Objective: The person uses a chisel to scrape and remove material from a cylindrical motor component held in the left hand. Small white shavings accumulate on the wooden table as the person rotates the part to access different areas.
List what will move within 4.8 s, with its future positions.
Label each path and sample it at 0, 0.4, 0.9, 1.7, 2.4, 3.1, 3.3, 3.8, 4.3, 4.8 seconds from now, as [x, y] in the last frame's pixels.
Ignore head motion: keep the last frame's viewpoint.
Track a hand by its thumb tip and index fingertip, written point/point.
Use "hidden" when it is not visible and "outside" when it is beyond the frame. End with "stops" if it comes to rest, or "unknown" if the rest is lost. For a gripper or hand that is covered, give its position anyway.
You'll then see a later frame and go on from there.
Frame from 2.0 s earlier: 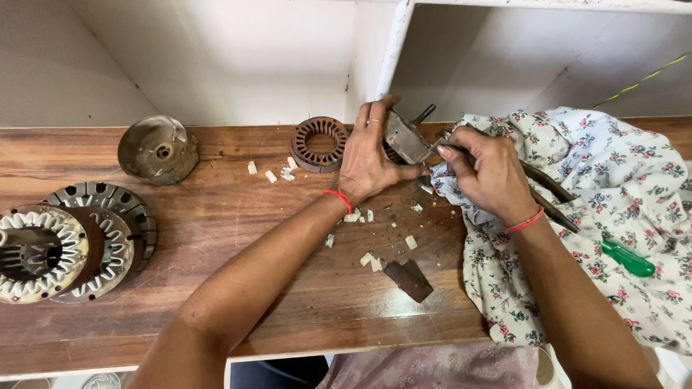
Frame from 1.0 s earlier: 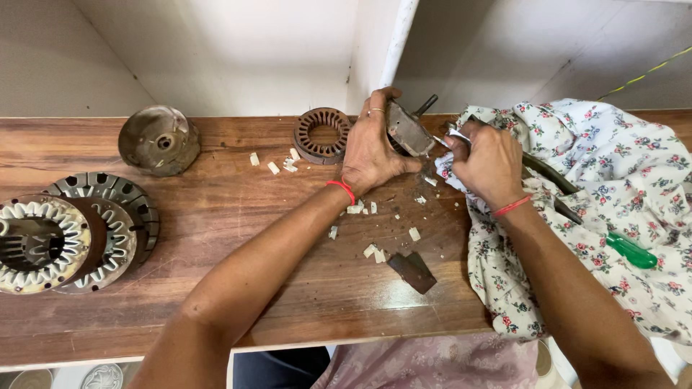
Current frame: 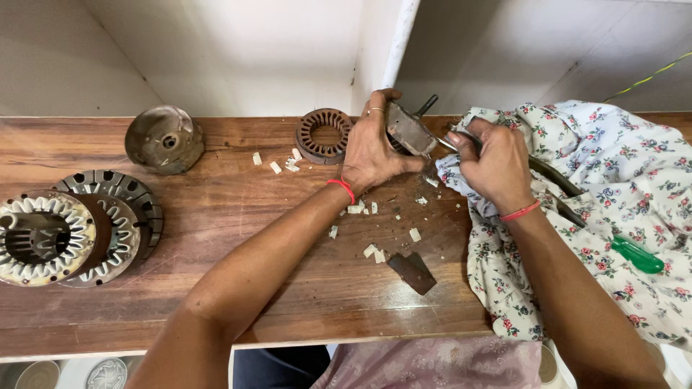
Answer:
rusty cylindrical motor housing with rotor and shaft: [410, 130] [408, 129] [414, 132] [427, 146] [430, 143] [429, 143] [434, 141] [430, 129] [416, 133] [413, 129]
flat steel chisel: [460, 133] [451, 128] [446, 133] [463, 120] [465, 119] [470, 121] [482, 111] [493, 107] [461, 135] [440, 139]
left hand: [422, 163]/[394, 93] [437, 154]/[400, 84] [409, 108]/[389, 101] [433, 175]/[424, 103] [447, 178]/[432, 110] [448, 181]/[416, 79] [440, 178]/[396, 75] [444, 185]/[409, 73] [418, 179]/[422, 94] [420, 176]/[410, 97]
right hand: [460, 137]/[462, 145] [451, 129]/[451, 130] [446, 131]/[449, 129] [458, 120]/[469, 127] [456, 123]/[455, 100] [462, 125]/[462, 105] [477, 116]/[485, 108] [497, 106]/[499, 105] [456, 137]/[456, 130] [446, 147]/[452, 152]

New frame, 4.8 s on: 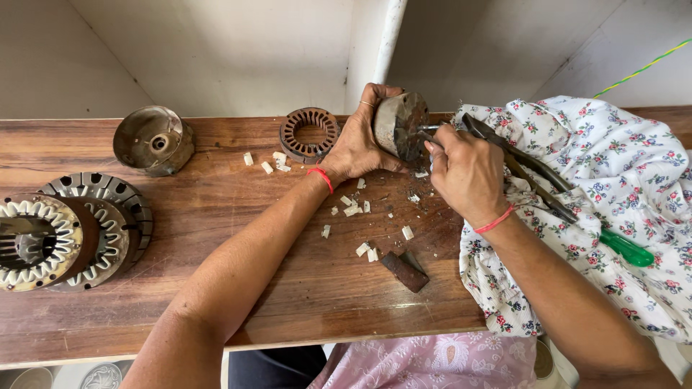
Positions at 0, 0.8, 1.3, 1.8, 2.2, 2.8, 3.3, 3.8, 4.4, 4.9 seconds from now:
right hand: [435, 144]/[440, 149] [433, 145]/[435, 151] [435, 152]/[433, 153] [437, 149]/[440, 153] [432, 147]/[434, 141] [440, 145]/[441, 135] [443, 147]/[441, 135] [438, 148]/[444, 141] [422, 146]/[428, 142] [421, 155]/[424, 140]

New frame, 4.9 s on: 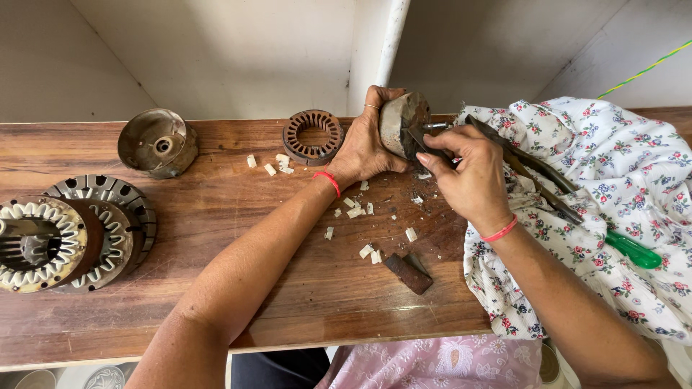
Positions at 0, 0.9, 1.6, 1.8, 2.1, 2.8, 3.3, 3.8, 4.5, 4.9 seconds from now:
flat steel chisel: [428, 146] [429, 147] [436, 156] [435, 148] [423, 148] [420, 151] [416, 156] [413, 156] [412, 152] [431, 152]
right hand: [423, 156]/[426, 141] [427, 159]/[428, 144] [434, 168]/[433, 153] [436, 159]/[435, 142] [422, 160]/[420, 146] [429, 164]/[427, 152] [426, 173]/[422, 161] [422, 174]/[420, 161] [422, 167]/[421, 156] [446, 166]/[440, 156]

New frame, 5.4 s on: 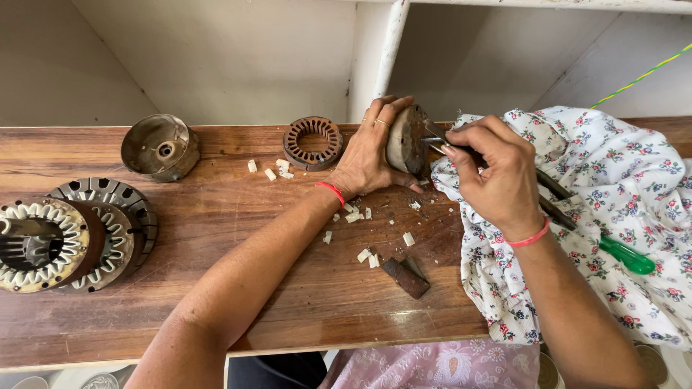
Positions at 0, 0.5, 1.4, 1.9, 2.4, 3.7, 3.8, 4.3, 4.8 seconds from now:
flat steel chisel: [446, 138] [423, 144] [458, 126] [451, 134] [446, 140] [463, 136] [460, 130] stops
left hand: [418, 193]/[409, 96] [413, 180]/[406, 101] [407, 189]/[414, 103] [404, 172]/[418, 112] [409, 167]/[426, 108] [413, 170]/[426, 115] stops
right hand: [452, 146]/[451, 136] [425, 169]/[417, 150] [468, 121]/[470, 126] [440, 139]/[446, 117] [444, 146]/[445, 133] [457, 138]/[460, 126] stops

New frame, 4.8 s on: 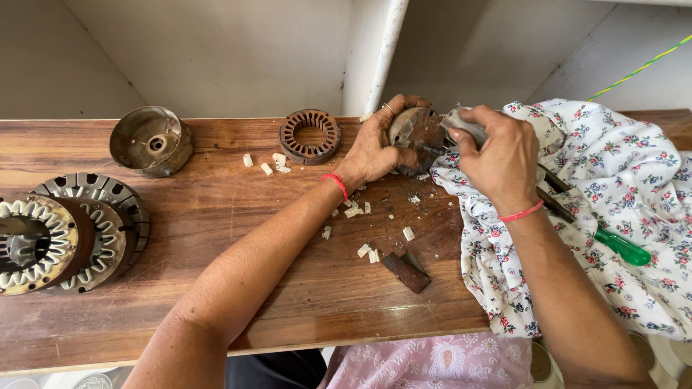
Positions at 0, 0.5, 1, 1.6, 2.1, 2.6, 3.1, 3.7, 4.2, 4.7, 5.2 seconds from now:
flat steel chisel: [461, 124] [457, 127] [474, 124] [454, 129] [448, 130] [437, 134] [433, 128] [434, 130] [438, 127] [435, 133] [445, 131]
right hand: [456, 129]/[462, 114] [449, 132]/[456, 122] [460, 128]/[471, 109] [450, 135]/[455, 124] [445, 137]/[448, 126] [434, 142]/[437, 126] [431, 137]/[438, 126] [435, 139]/[440, 130] [431, 132]/[440, 122] [435, 143]/[436, 133] [438, 139]/[443, 128]

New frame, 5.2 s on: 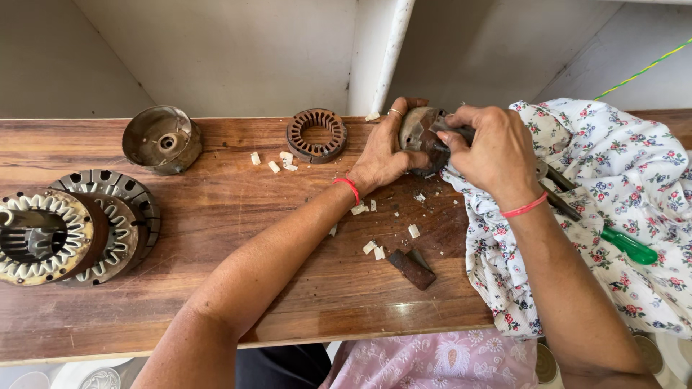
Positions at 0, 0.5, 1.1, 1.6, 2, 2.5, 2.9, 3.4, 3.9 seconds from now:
rusty cylindrical motor housing with rotor and shaft: [422, 138] [425, 135] [417, 155] [425, 156] [430, 155] [428, 155] [431, 153] [426, 158] [418, 160]
flat steel chisel: [450, 130] [481, 126] [498, 141] [515, 156] [531, 171] stops
left hand: [423, 163]/[419, 106] [429, 168]/[417, 113] [389, 142]/[416, 107] [410, 167]/[449, 101] [410, 207]/[454, 100] [406, 187]/[424, 121] [409, 193]/[432, 121] [402, 187]/[422, 120] [395, 193]/[417, 122]
right hand: [443, 138]/[447, 128] [476, 139]/[483, 134] [455, 138]/[452, 120] [438, 167]/[436, 129] [423, 178]/[430, 129] [426, 178]/[435, 154] [436, 179]/[433, 160] [432, 181]/[442, 158] [427, 183]/[426, 143]

